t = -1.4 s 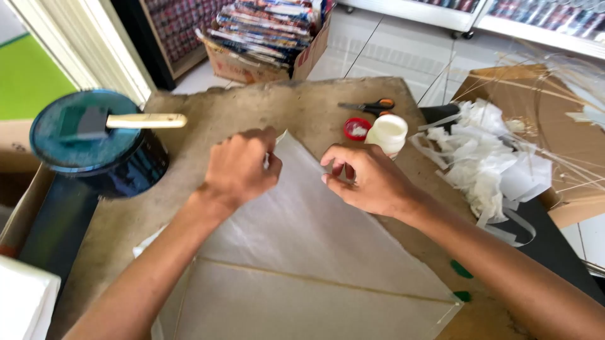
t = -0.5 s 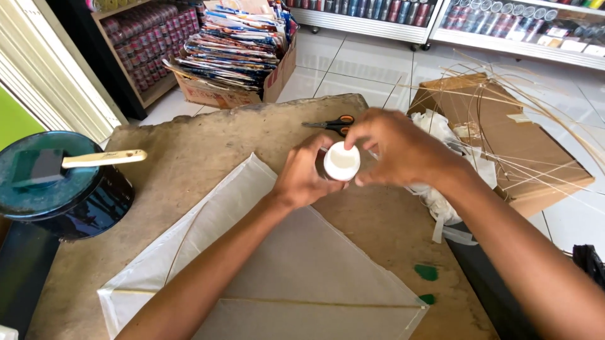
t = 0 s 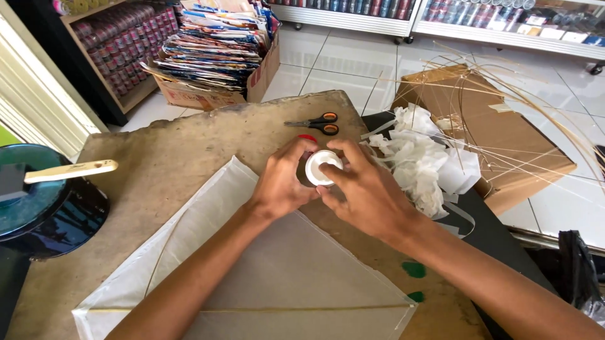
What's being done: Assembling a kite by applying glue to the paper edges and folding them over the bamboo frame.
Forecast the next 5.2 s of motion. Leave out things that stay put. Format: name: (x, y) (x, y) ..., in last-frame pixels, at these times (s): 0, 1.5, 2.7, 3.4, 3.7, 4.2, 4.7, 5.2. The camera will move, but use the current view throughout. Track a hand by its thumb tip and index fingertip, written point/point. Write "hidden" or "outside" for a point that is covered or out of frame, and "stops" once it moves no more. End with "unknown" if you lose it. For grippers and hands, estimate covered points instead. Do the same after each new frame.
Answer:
white glue jar with red stripe: (322, 168) (324, 160) (322, 155) (322, 155) (322, 159) (283, 143) (242, 142) (245, 143)
white paper kite with bamboo frame: (246, 279) (246, 279) (247, 288) (257, 306) (267, 304) (266, 302) (265, 300) (270, 296)
left hand: (329, 187)/(317, 152) (329, 182)/(320, 146) (216, 191)/(208, 186) (225, 198)/(235, 192) (239, 195)/(250, 189) (243, 194)/(252, 188) (253, 190)/(261, 184) (264, 188)/(271, 185)
right hand: (325, 187)/(325, 170) (330, 181)/(336, 145) (272, 209)/(272, 176) (301, 196)/(289, 180) (314, 178)/(357, 119) (272, 163)/(305, 110) (235, 163)/(257, 106) (280, 164)/(290, 122)

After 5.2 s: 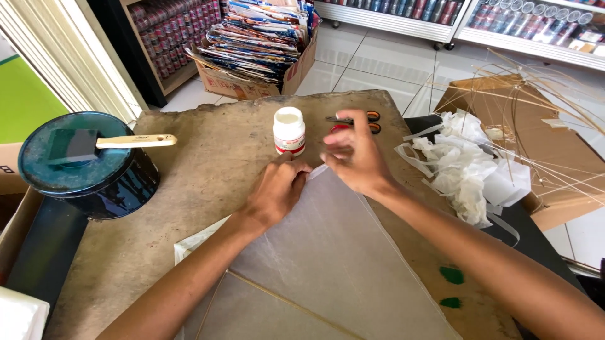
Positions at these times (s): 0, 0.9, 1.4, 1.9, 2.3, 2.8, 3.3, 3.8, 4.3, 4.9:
white paper kite with bamboo frame: (307, 280) (364, 281) (364, 278) (359, 280) stops
left hand: (304, 178)/(311, 176) (369, 178)/(379, 174) (384, 176)/(392, 173) (384, 181)/(389, 177) (385, 184)/(388, 177) stops
right hand: (324, 156)/(339, 116) (415, 199)/(418, 181) (404, 193)/(404, 171) (399, 191)/(400, 175) (398, 191)/(401, 175) (399, 190)/(401, 175) (398, 191)/(400, 176) (402, 194)/(402, 185) (400, 192)/(400, 176) (401, 202)/(401, 186)

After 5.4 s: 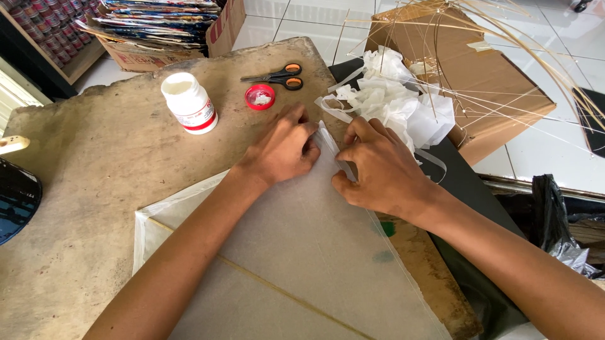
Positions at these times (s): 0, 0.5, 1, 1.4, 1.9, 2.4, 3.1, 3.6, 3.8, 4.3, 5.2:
right hand: (340, 175)/(340, 160) (332, 159)/(327, 133) (329, 159)/(326, 133) (332, 164)/(326, 136) (341, 178)/(337, 157) (352, 177)/(346, 164) (337, 165)/(328, 143) (328, 158)/(324, 132) (330, 156)/(325, 130) (335, 161)/(327, 134) (355, 170)/(342, 148)

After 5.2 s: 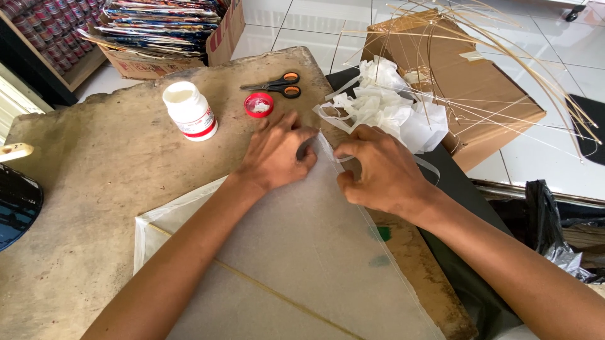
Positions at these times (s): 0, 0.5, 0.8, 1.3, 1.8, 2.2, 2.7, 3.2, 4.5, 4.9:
white glue jar with red stripe: (190, 111) (190, 111) (190, 111) (190, 111) (190, 111) (188, 112) (188, 105) (225, 116) (244, 125) (241, 122)
white paper kite with bamboo frame: (281, 260) (279, 261) (279, 261) (280, 260) (267, 251) stops
left hand: (310, 152)/(312, 143) (305, 142)/(309, 135) (299, 140)/(310, 137) (296, 141)/(307, 136) (273, 136)/(274, 129) (206, 137)/(182, 131) (204, 129)/(158, 104) (227, 135)/(208, 106) (247, 141)/(231, 111) (253, 141)/(230, 108)
right hand: (351, 176)/(337, 155) (351, 167)/(337, 138) (352, 160)/(337, 132) (350, 155)/(335, 130) (337, 148)/(326, 126) (261, 135)/(253, 104) (179, 128)/(184, 83) (221, 133)/(213, 104) (242, 145)/(236, 129) (249, 142)/(241, 113)

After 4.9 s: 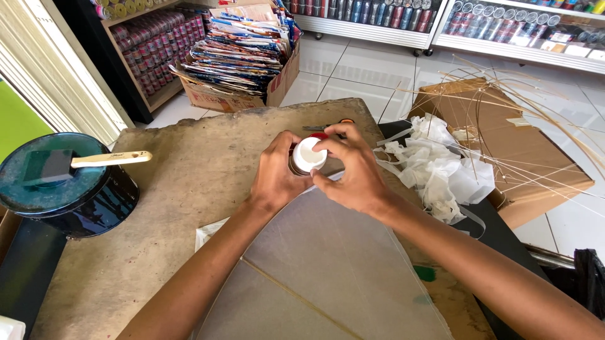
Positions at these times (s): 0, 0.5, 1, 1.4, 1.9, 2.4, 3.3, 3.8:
white paper kite with bamboo frame: (312, 274) (312, 274) (316, 289) (311, 296) stops
left hand: (316, 173)/(302, 144) (317, 166)/(298, 136) (368, 221)/(373, 208) (367, 232)/(371, 212) (371, 235)/(368, 203) (360, 235)/(369, 201) stops
right hand: (316, 174)/(315, 150) (355, 185)/(351, 157) (403, 239)/(395, 206) (387, 247)/(387, 212) (375, 240)/(379, 204) (369, 240)/(375, 203) (372, 240)/(377, 211) (372, 237)/(382, 212)

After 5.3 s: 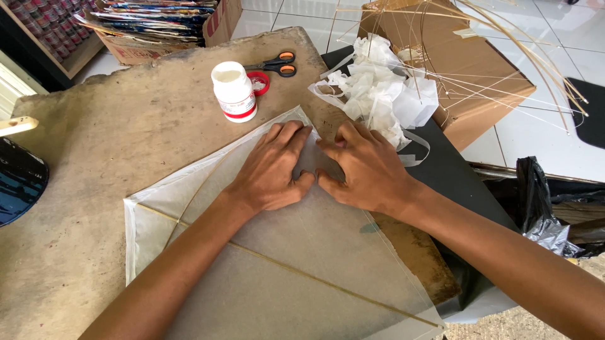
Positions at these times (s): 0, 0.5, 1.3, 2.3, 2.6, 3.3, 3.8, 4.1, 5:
white paper kite with bamboo frame: (276, 244) (276, 244) (277, 243) (274, 243) (274, 243) (277, 242) (277, 242) (278, 242) (252, 225)
left hand: (304, 174)/(309, 129) (302, 177)/(316, 139) (301, 176)/(317, 151) (301, 177)/(319, 152) (301, 177)/(318, 152) (301, 174)/(316, 146) (304, 170)/(317, 144) (304, 160)/(319, 131) (246, 110)/(200, 72)
right hand: (315, 174)/(323, 152) (318, 175)/(327, 160) (325, 179)/(329, 159) (331, 184)/(333, 163) (327, 185)/(332, 168) (354, 175)/(343, 160) (334, 178)/(333, 155) (334, 179)/(331, 153) (238, 101)/(228, 74)

